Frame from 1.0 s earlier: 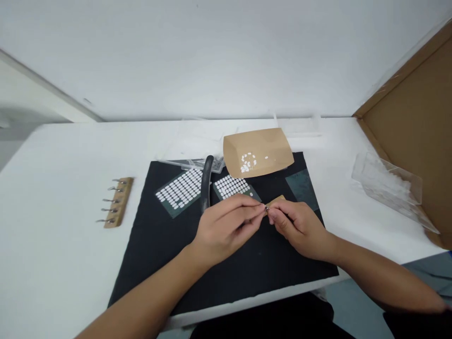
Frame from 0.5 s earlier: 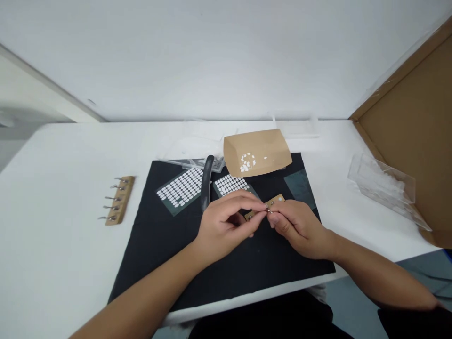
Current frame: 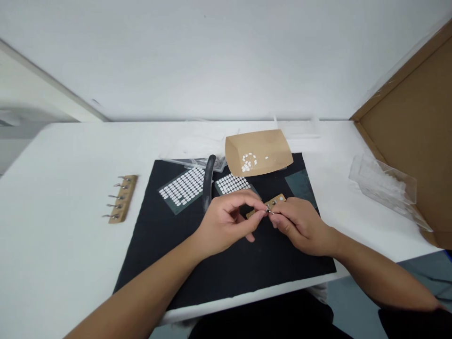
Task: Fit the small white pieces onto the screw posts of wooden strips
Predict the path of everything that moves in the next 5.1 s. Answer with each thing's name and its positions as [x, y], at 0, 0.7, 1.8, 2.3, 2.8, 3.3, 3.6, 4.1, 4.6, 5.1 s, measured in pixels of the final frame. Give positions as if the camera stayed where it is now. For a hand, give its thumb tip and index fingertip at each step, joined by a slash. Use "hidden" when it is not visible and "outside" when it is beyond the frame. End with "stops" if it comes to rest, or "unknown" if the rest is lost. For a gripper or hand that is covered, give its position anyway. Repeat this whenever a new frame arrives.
small metal screw post: [269, 213] [266, 216] [266, 213] [266, 212] [266, 218] [266, 220] [267, 218] [268, 211] [271, 213] [274, 223]
left hand: [265, 215]/[267, 213] [267, 224]/[260, 222] [270, 221]/[262, 219] [267, 222]/[261, 220] [267, 226]/[261, 223] [267, 232]/[260, 226] [268, 228]/[262, 225] [269, 218]/[265, 215] [269, 218]/[269, 213] [267, 226]/[268, 228]
right hand: [271, 217]/[275, 229] [269, 219]/[271, 229] [269, 215]/[276, 230] [268, 214]/[278, 232] [270, 216]/[281, 235] [270, 215]/[282, 236] [272, 214]/[282, 236] [274, 209]/[281, 230] [271, 218]/[270, 219] [272, 228]/[269, 227]

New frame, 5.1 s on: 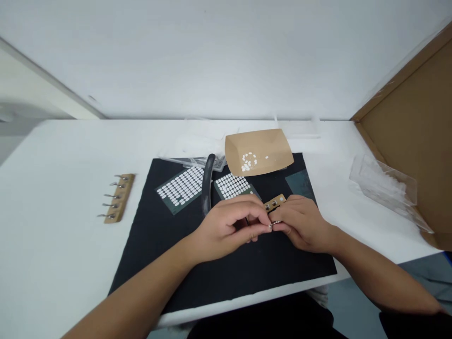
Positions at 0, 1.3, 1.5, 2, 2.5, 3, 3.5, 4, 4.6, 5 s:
small metal screw post: [275, 223] [267, 208] [263, 212] [259, 215] [267, 214] [269, 213] [267, 214] [267, 213] [269, 201] [272, 199]
left hand: [268, 227]/[269, 229] [263, 214]/[267, 213] [260, 212]/[257, 222] [257, 215]/[252, 224] [263, 218]/[263, 215] [266, 216]/[264, 215] [268, 212]/[263, 216] [271, 212]/[263, 216] [246, 188]/[247, 191] [236, 168]/[239, 171]
right hand: [273, 229]/[270, 228] [268, 213]/[270, 214] [268, 213]/[266, 213] [267, 216]/[262, 215] [267, 213]/[269, 214] [269, 211]/[271, 215] [268, 213]/[268, 214] [270, 208]/[265, 207] [273, 200]/[263, 197] [274, 197]/[267, 194]

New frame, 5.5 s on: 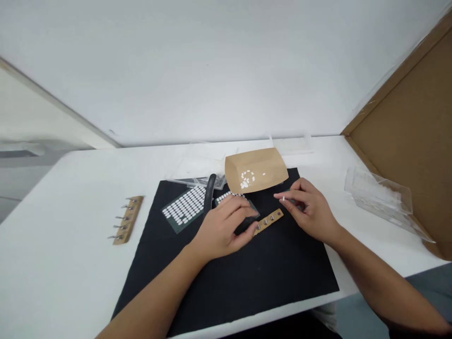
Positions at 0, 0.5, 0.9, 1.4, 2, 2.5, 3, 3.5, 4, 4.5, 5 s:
wooden strip with metal posts: [267, 222] [263, 223] [263, 223] [265, 223] [265, 222] [265, 222] [266, 229] [266, 230] [268, 234] stops
small metal screw post: [284, 199] [279, 214] [281, 214] [282, 213] [280, 213] [280, 213] [283, 226] [284, 230] stops
left hand: [254, 221]/[257, 216] [264, 237]/[262, 226] [263, 236]/[261, 225] [259, 230]/[259, 226] [260, 230]/[259, 227] [259, 230]/[258, 227] [259, 232]/[261, 231] [258, 234]/[262, 232] [262, 239]/[263, 233] [251, 215]/[253, 214] [226, 200]/[240, 188]
right hand: [284, 199]/[275, 196] [279, 216]/[273, 215] [280, 216]/[278, 215] [280, 213]/[282, 214] [279, 214]/[285, 215] [282, 219]/[278, 211] [283, 234]/[283, 224] [287, 228]/[282, 221] [291, 198]/[288, 195] [293, 194]/[290, 183] [301, 182]/[296, 180]

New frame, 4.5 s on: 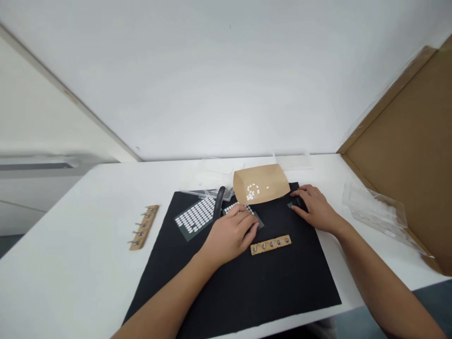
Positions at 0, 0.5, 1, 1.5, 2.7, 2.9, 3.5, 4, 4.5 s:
left hand: [256, 224]/[258, 223] [235, 210]/[247, 199] [240, 212]/[244, 201] [238, 211]/[241, 202] [200, 196]/[203, 191] [203, 193]/[205, 197] [212, 197]/[206, 202] [202, 196]/[202, 199] [207, 185]/[209, 186]
right hand: [294, 206]/[291, 196] [302, 195]/[297, 193] [300, 193]/[301, 187] [340, 178]/[326, 179] [308, 189]/[302, 190] [305, 190]/[300, 191] [303, 190]/[299, 192] [298, 195]/[295, 197] [295, 197]/[295, 194]

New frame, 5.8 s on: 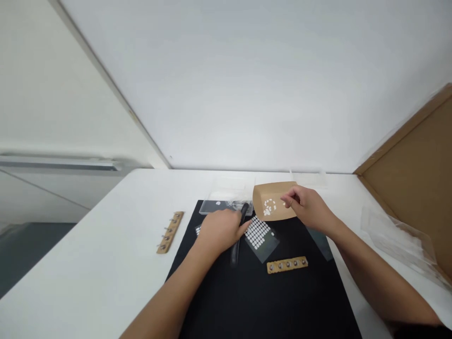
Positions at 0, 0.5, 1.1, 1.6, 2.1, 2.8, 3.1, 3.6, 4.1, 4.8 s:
curved black nail file: [237, 235] [237, 231] [258, 213] [262, 212] stops
small white nail tip: [285, 203] [300, 182] [274, 199] [268, 201] [268, 203] [269, 200] [269, 201] [266, 207] [267, 200] [267, 202]
left hand: [250, 221]/[234, 227] [244, 225]/[232, 234] [261, 210]/[259, 218] [266, 213]/[264, 226] [264, 215]/[267, 221] stops
right hand: [283, 196]/[287, 205] [303, 178]/[304, 185] [277, 196]/[277, 198] [269, 200]/[269, 203] [268, 202]/[272, 207] [270, 199]/[273, 205] [270, 198]/[273, 205] [267, 203]/[271, 209] [268, 199]/[271, 205] [269, 200]/[272, 205]

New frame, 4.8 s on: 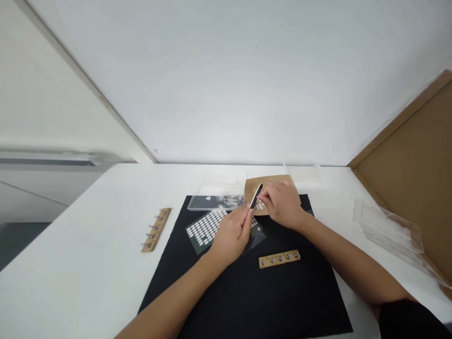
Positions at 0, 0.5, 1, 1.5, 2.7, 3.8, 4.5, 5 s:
curved black nail file: [251, 207] [249, 205] [252, 206] [255, 212] [265, 229] [264, 226] stops
small white nail tip: [258, 197] [271, 188] [271, 190] [272, 207] [263, 264] stops
left hand: [253, 211]/[255, 219] [251, 209]/[251, 196] [254, 211]/[254, 197] [254, 218]/[254, 207] [258, 237]/[267, 225] stops
right hand: [260, 195]/[264, 200] [271, 186]/[276, 191] [269, 190]/[276, 195] [275, 210]/[285, 214] [261, 273]/[266, 268] [260, 269]/[267, 266] [258, 274]/[266, 267] [258, 270]/[266, 265]

